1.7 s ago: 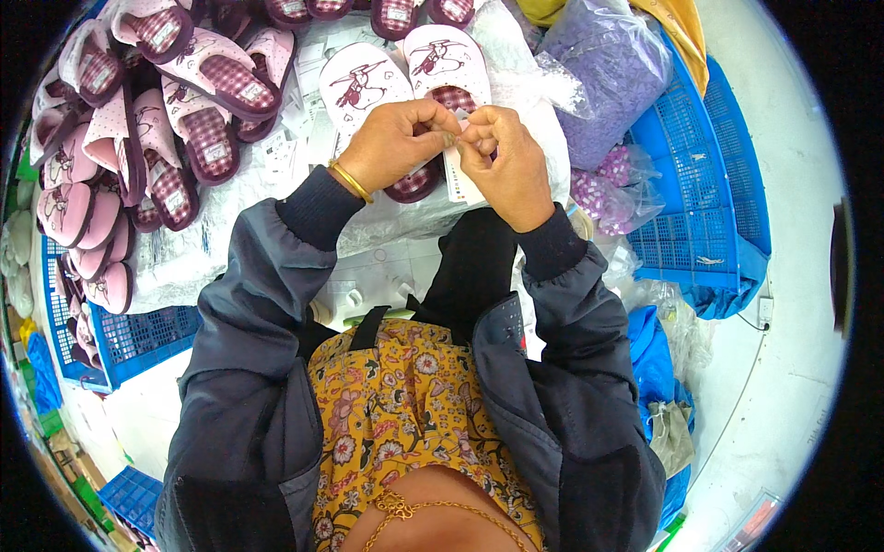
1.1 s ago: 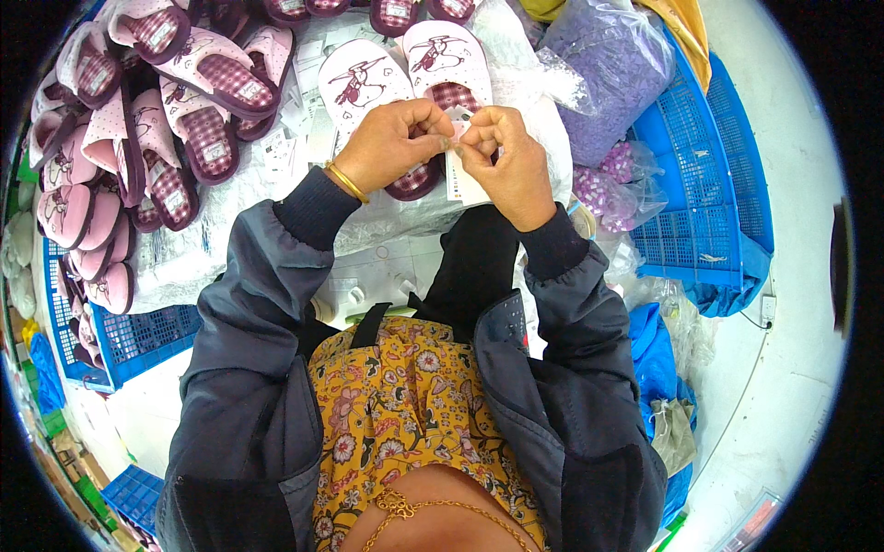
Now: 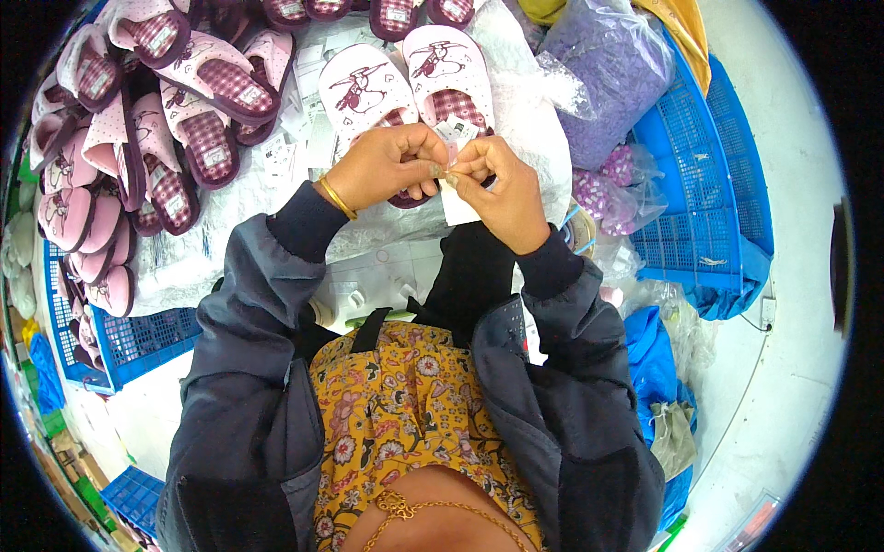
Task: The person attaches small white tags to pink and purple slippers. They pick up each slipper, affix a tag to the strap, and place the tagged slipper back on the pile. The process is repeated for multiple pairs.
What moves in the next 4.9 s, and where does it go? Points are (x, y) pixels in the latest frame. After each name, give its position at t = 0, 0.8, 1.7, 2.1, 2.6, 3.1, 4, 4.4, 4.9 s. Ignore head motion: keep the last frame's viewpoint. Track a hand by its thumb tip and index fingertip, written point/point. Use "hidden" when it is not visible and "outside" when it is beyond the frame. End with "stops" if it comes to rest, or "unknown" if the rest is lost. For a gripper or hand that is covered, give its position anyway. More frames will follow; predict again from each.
pink slipper with plaid insole: (376, 117) (376, 117) outside hidden hidden hidden hidden hidden hidden
pink slipper with plaid insole: (452, 94) (452, 94) outside hidden hidden hidden hidden hidden hidden
bunch of white tags: (459, 186) (450, 171) hidden hidden hidden hidden hidden hidden hidden
pink slipper with plaid insole: (149, 28) (149, 28) (149, 28) (149, 28) (152, 27) (171, 12) (244, 151) (238, 176) (238, 176)
pink slipper with plaid insole: hidden hidden hidden hidden hidden hidden (280, 102) (302, 125) (302, 125)
left hand: (440, 168)/(444, 165) (391, 164)/(391, 155) (299, 182)/(298, 178) (309, 182)/(308, 177) (311, 183)/(310, 175) (312, 187)/(313, 182) (211, 180)/(193, 168) (213, 210)/(200, 195) (216, 211)/(205, 196)
right hand: (453, 178)/(462, 159) (486, 149)/(497, 133) outside outside (99, 73)/(101, 11) (107, 14)/(107, 4) (260, 159)/(263, 110) (259, 364)/(221, 250) (450, 49)/(453, 33)

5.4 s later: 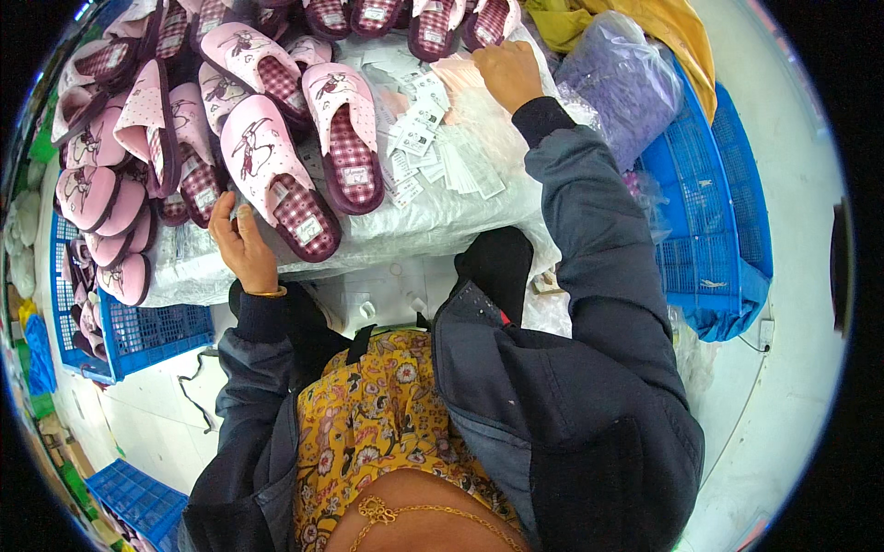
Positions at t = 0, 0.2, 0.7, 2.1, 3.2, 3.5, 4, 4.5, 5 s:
pale pink card tag: (459, 66) (457, 54) (419, 160) (529, 176) (521, 181) (519, 182) (459, 247) hidden hidden
thin tag string: hidden hidden hidden (515, 223) (486, 276) (484, 276) (491, 281) (455, 256) (455, 254)
left hand: (242, 211)/(232, 196) (244, 208)/(238, 189) (407, 161)/(415, 157) (499, 170)/(505, 170) (493, 174)/(500, 164) (492, 176)/(499, 168) (459, 209)/(469, 229) (443, 245)/(440, 240) (419, 219)/(417, 200)
right hand: (484, 62)/(480, 63) (490, 60)/(482, 52) (488, 210)/(496, 185) (526, 194)/(536, 171) (497, 213)/(493, 204) (499, 213)/(492, 204) (484, 240)/(489, 230) (464, 267)/(477, 241) (456, 253)/(456, 240)

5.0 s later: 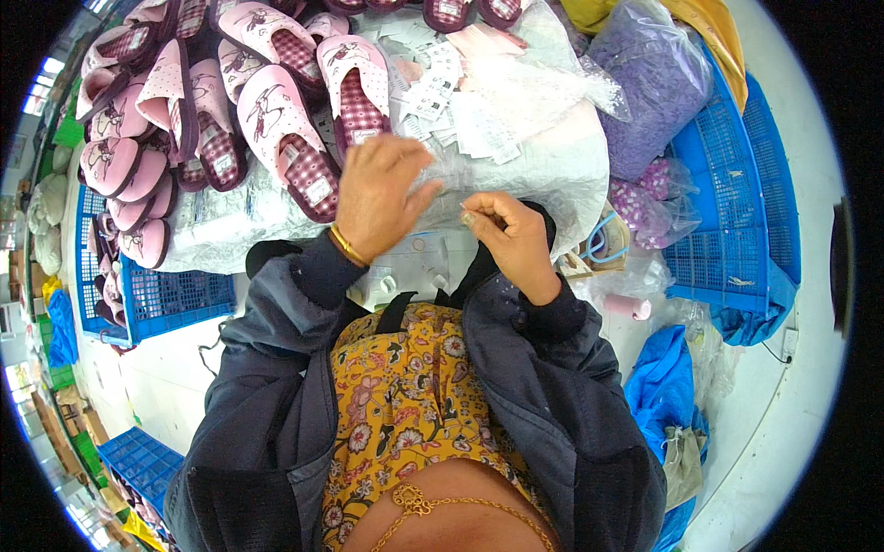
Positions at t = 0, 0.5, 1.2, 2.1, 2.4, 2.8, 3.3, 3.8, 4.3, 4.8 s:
white barcode tag: hidden hidden (431, 215) (414, 228) (414, 247) (407, 253) (405, 240) (423, 231) (416, 249) (429, 247)
thin tag string: (466, 221) (466, 220) (447, 199) (424, 241) (423, 239) (431, 221) (428, 230) (427, 231) (420, 246) (430, 234)
left hand: (428, 183)/(426, 163) (410, 146)/(406, 139) (419, 259)/(427, 248) (409, 254)/(420, 234) (418, 256)/(420, 236) (396, 217)/(417, 231) (408, 225)/(407, 225) (410, 236)/(402, 234) (415, 241)/(407, 247) (425, 229)/(418, 223)
right hand: (467, 219)/(468, 206) (466, 217)/(468, 208) (444, 196)/(444, 197) (426, 243)/(426, 231) (426, 245)/(430, 231) (434, 222)/(437, 214) (427, 232)/(433, 212) (428, 232)/(432, 220) (422, 255)/(424, 245) (433, 240)/(437, 230)

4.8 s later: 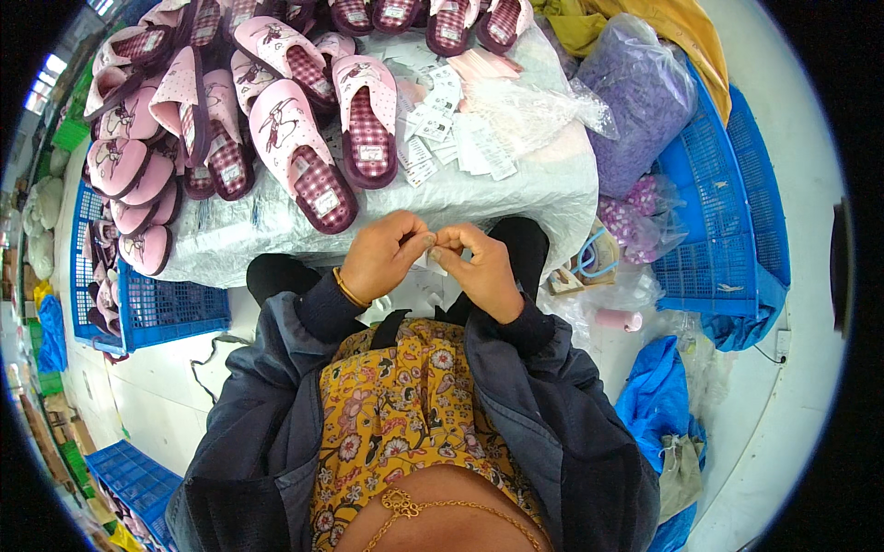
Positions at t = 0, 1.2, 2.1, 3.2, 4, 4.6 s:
white barcode tag: (431, 258) (434, 250) (430, 254) (418, 243) (407, 262) (401, 280)
white printed tag: hidden (430, 120) (417, 136) (422, 189) (427, 196) (418, 233)
thin tag string: (432, 246) (449, 239) (445, 241) (428, 202) (428, 216) (418, 239)
left hand: (427, 241)/(420, 236) (407, 112)/(397, 99) (413, 104)/(408, 101) (408, 169)/(427, 150) (403, 191)/(415, 181) (411, 216)/(409, 212)
right hand: (435, 252)/(438, 243) (453, 247)/(455, 239) (449, 249)/(451, 242) (426, 202)/(440, 171) (424, 215)/(431, 194) (421, 241)/(428, 219)

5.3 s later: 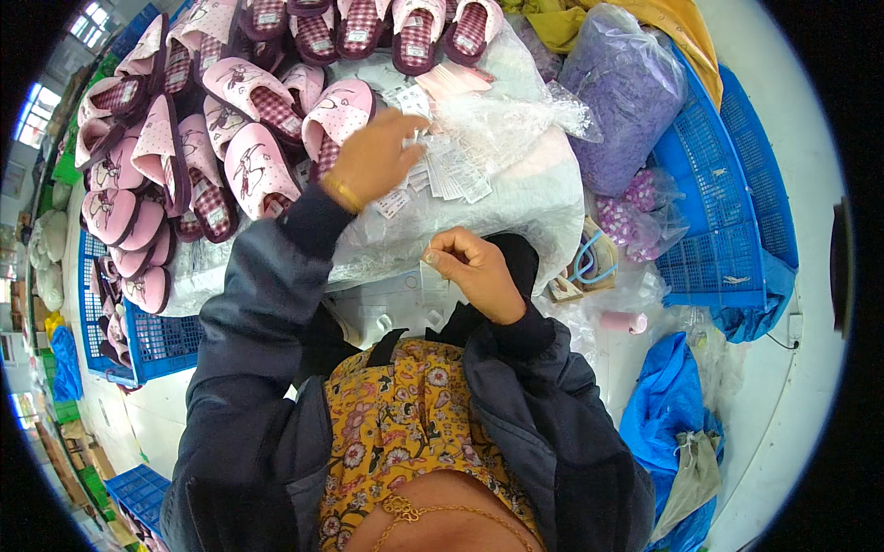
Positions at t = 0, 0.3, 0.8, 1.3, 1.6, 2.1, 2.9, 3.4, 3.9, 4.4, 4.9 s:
pink slipper with plaid insole: (336, 128) (336, 128) (336, 128) (336, 128) (336, 128) (336, 128) (336, 128) (347, 141) (378, 181) (371, 173) (373, 175)
white barcode tag: (439, 312) (447, 302) (444, 305) (446, 286) (425, 281) (390, 266) (364, 279) (370, 262) (389, 280) (405, 296) (418, 288)
white printed tag: (432, 280) (434, 283) (422, 293) (419, 275) (408, 265) (406, 248) (382, 282) (362, 252) (379, 264) (393, 275) (402, 276)
small white size tag: hidden hidden (398, 97) (405, 149) (415, 186) (411, 208) (369, 257) hidden hidden hidden hidden
thin tag string: (425, 257) (439, 252) (428, 259) (430, 212) (415, 212) (410, 219) (385, 257) (357, 210) (371, 216) (380, 197) (380, 196)
left hand: (420, 149)/(426, 126) (413, 126)/(412, 115) (391, 102)/(381, 101) (392, 158)/(390, 153) (399, 197)/(406, 182) (392, 215)/(404, 205) (331, 238)/(332, 212) (322, 119)/(323, 91) (347, 148)/(344, 126) (354, 191)/(360, 182) (358, 190)/(366, 183)
right hand: (428, 257)/(430, 257) (440, 255)/(440, 253) (428, 260)/(429, 257) (427, 217)/(440, 186) (412, 213)/(432, 174) (407, 223)/(423, 192) (389, 264)/(385, 250) (363, 222)/(363, 218) (377, 221)/(375, 214) (380, 208)/(389, 188) (381, 209)/(387, 191)

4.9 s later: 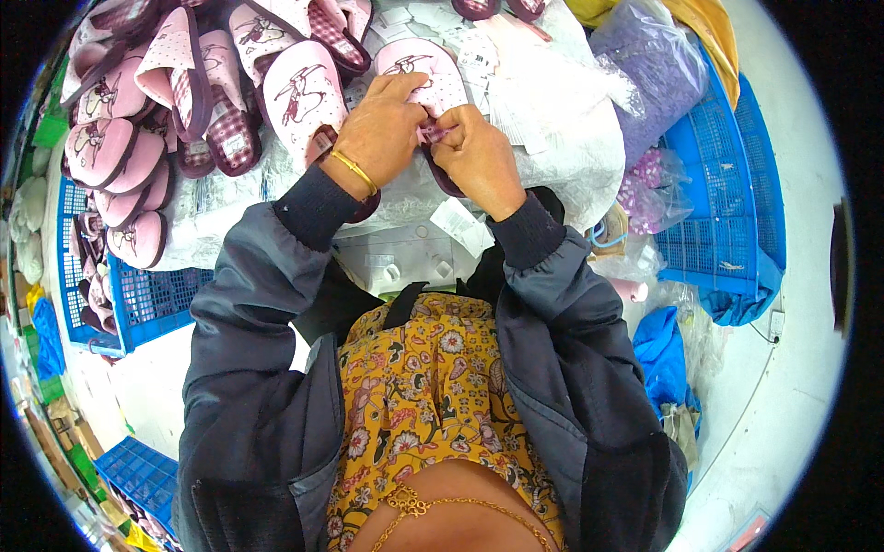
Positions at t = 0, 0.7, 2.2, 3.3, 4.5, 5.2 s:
pink slipper with plaid insole: (314, 121) (314, 121) (315, 134) (331, 130) (329, 131) (336, 140)
pale pink card tag: hidden hidden (448, 244) (438, 249) (438, 249) (434, 227)
thin tag string: (435, 134) (431, 128) (379, 152) (368, 144) hidden hidden
left hand: (414, 125)/(422, 118) (415, 122)/(424, 111) (327, 154)/(333, 136) (344, 158)/(349, 123) (342, 132)/(349, 120) (325, 136)/(326, 131)
right hand: (436, 148)/(444, 129) (430, 137)/(446, 123) (385, 164)/(384, 154) (371, 146)/(386, 115) (370, 138)/(372, 105) (449, 223)/(468, 196)

